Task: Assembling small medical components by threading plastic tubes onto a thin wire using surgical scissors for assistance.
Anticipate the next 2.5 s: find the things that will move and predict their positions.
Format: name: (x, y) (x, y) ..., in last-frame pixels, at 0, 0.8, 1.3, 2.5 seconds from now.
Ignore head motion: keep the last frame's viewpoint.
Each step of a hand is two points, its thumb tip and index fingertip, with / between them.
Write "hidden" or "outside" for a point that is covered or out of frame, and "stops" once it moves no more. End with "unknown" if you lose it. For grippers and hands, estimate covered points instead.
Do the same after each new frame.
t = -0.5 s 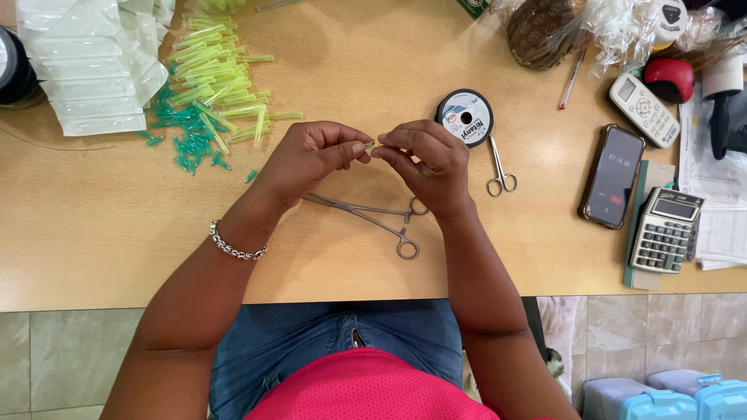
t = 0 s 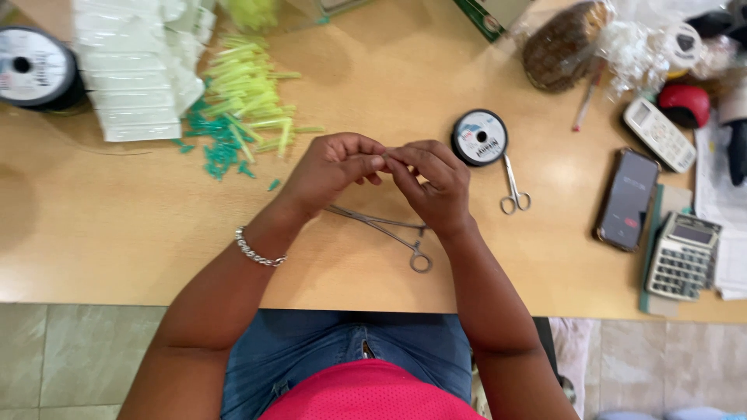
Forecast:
small needle with teal plastic hub: (386, 153) (389, 146) (393, 146) (443, 134)
thin clear wire strand: (383, 155) hidden hidden (361, 126)
left hand: (384, 163)/(387, 154) (257, 70)/(250, 49) (301, 32)/(300, 30) (350, 131)/(343, 133)
right hand: (389, 159)/(390, 151) (397, 154)/(391, 151) (399, 154)/(395, 149) (443, 129)/(442, 138)

